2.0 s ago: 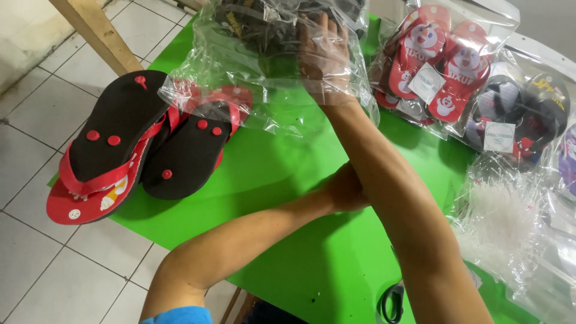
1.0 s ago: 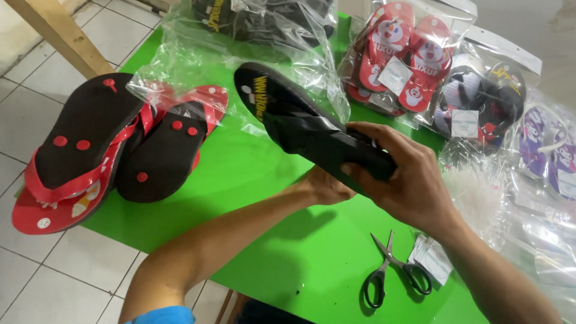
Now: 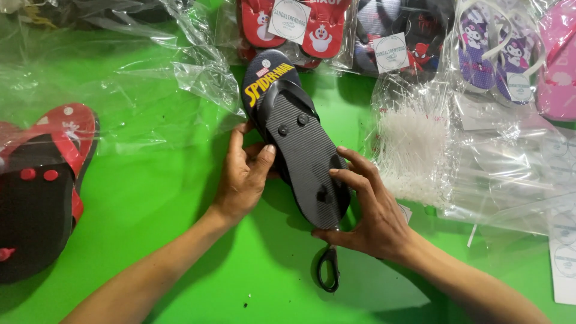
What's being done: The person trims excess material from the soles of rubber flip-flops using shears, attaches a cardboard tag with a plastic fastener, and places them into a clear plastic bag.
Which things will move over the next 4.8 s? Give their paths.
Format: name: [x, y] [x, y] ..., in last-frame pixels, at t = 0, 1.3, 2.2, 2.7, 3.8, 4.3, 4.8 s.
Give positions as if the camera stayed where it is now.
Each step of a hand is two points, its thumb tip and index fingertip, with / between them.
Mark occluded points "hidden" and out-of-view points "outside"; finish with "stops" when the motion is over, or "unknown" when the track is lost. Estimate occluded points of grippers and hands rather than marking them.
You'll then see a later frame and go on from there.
black Spider-Man flip-flop: [308, 162] [314, 167] [453, 199] [354, 169] [311, 197] [280, 186] [284, 184]
black Spider-Man flip-flop: [277, 103] [283, 114] [273, 160] [236, 133] stops
black-handled scissors: [330, 257] [330, 257] [330, 257] [330, 257] [330, 257] [330, 257] [344, 249]
left hand: [274, 148]/[263, 122] [273, 147]/[262, 124] [256, 130]/[270, 130] [289, 168]/[285, 151] [288, 168]/[297, 167] [257, 168]/[264, 162] [263, 170]/[265, 147]
right hand: [312, 227]/[331, 167] [332, 225]/[338, 208] [542, 188]/[522, 182] [384, 118]/[380, 111] [338, 153]/[323, 141] [360, 257]/[356, 232] [359, 269]/[360, 234]

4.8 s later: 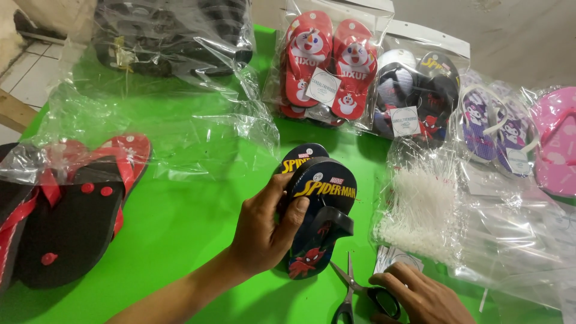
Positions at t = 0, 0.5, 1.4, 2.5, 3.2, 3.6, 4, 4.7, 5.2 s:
black Spider-Man flip-flop: [319, 216] [320, 220] [316, 227] [333, 211] [321, 200] [331, 214] [336, 215] [334, 214] [340, 218]
black-handled scissors: [358, 293] [354, 290] [427, 238] [391, 192] [394, 189] [382, 219] [380, 225] [375, 233] [385, 240]
left hand: [303, 202]/[304, 182] [306, 202]/[306, 181] [297, 193]/[303, 171] [323, 212]/[321, 167] [312, 201]/[319, 172] [328, 222]/[332, 192] [342, 232]/[329, 216] [334, 229]/[334, 222] [337, 233]/[339, 227]
right hand: [371, 319]/[372, 281] [354, 315]/[362, 271] [408, 261]/[410, 217] [360, 203]/[366, 181] [369, 206]/[375, 179] [353, 234]/[368, 208] [356, 240]/[372, 220] [364, 261]/[382, 222] [372, 268]/[388, 238]

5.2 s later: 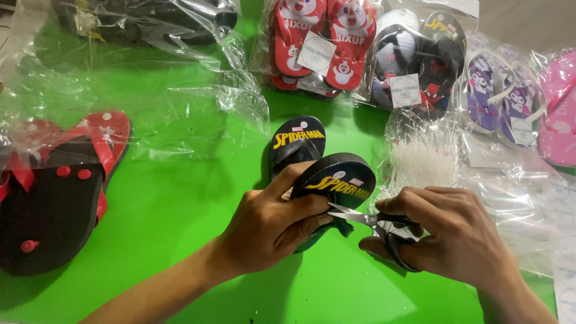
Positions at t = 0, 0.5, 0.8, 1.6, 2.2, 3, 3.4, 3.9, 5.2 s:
black Spider-Man flip-flop: [328, 198] [329, 202] [328, 203] [307, 197] [350, 193] [333, 167] [323, 167] [324, 182] [344, 248]
black-handled scissors: [374, 223] [376, 224] [376, 227] [375, 195] [389, 162] [390, 151] [389, 161] [382, 168] [372, 201]
left hand: [325, 214]/[327, 208] [325, 221]/[325, 209] [326, 222]/[326, 210] [316, 192]/[308, 169] [300, 177]/[296, 131] [292, 158]/[291, 146] [291, 160]/[287, 148] [292, 162]/[286, 141] [306, 177]/[319, 175]
right hand: [363, 248]/[381, 217] [364, 235]/[386, 221] [362, 247]/[383, 220] [346, 214]/[359, 178] [366, 177]/[369, 157] [373, 155]/[362, 150] [364, 172]/[363, 153] [357, 188]/[359, 166] [342, 216]/[348, 180]

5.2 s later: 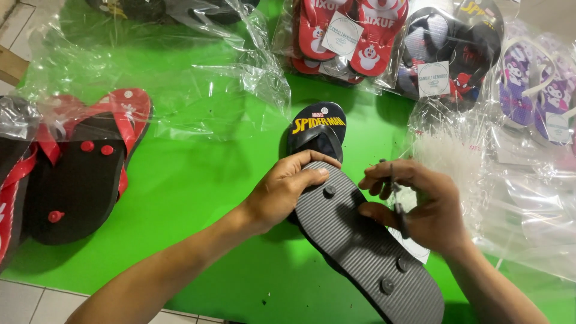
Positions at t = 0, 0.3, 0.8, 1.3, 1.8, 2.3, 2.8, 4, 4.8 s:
black Spider-Man flip-flop: [362, 245] [360, 262] [386, 255] [360, 215] [349, 197] [342, 208] [337, 193] [343, 199] [342, 200]
black-handled scissors: [395, 198] [359, 214] [386, 187] [415, 190] [409, 193] [419, 198] [394, 202] [380, 209] [383, 209]
left hand: [325, 169]/[339, 167] [334, 181]/[348, 185] [337, 182]/[349, 181] [356, 239]/[360, 162] [360, 206]/[350, 176] [358, 203]/[345, 185] [349, 194]/[329, 185] [355, 203]/[333, 193] [356, 203]/[334, 194]
right hand: [361, 211]/[370, 174] [344, 218]/[339, 190] [356, 194]/[356, 162] [374, 199]/[383, 165] [362, 193]/[385, 162] [368, 203]/[382, 182] [371, 225]/[387, 183] [360, 234]/[388, 194] [365, 225]/[393, 202]

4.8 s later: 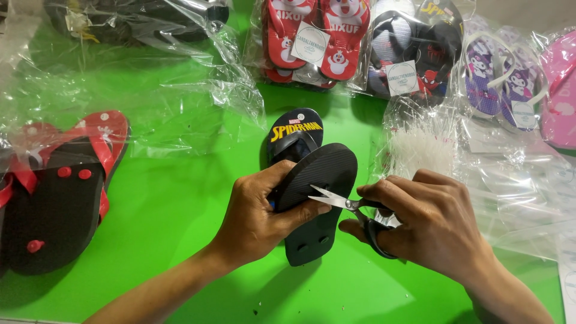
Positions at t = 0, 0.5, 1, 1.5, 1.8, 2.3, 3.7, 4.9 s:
black Spider-Man flip-flop: [315, 202] [315, 204] [314, 203] [315, 203] [311, 203] [310, 203] [304, 207] [307, 214]
black-handled scissors: [356, 207] [359, 207] [361, 205] [381, 199] [349, 188] [371, 182] [361, 195] [352, 195]
left hand: [329, 204]/[306, 197] [328, 206]/[302, 200] [327, 204]/[305, 198] [328, 202]/[300, 199] [328, 200]/[310, 189] [324, 194]/[304, 191] [318, 193]/[312, 176] [319, 198]/[315, 180]
right hand: [341, 224]/[365, 200] [348, 216]/[365, 200] [344, 235]/[367, 193] [346, 209]/[362, 179] [326, 197]/[340, 172] [342, 180]/[353, 162] [342, 215]/[354, 177] [337, 209]/[351, 180]

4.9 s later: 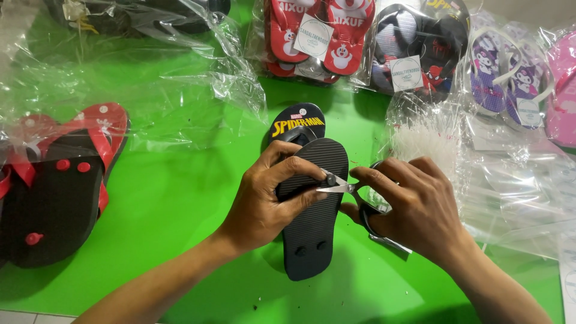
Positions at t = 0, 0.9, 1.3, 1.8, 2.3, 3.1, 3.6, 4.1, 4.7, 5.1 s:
black Spider-Man flip-flop: [311, 209] [308, 215] [308, 215] [308, 217] [308, 220] [306, 223] [306, 223] [307, 232] [307, 236] [306, 237]
right hand: [341, 205]/[356, 175] [342, 206]/[358, 176] [342, 203]/[360, 182] [346, 198]/[364, 193] [348, 199]/[369, 195] [349, 201]/[372, 196] [347, 205]/[369, 195] [348, 191]/[366, 184] [365, 185]/[367, 186] [349, 195]/[367, 192]

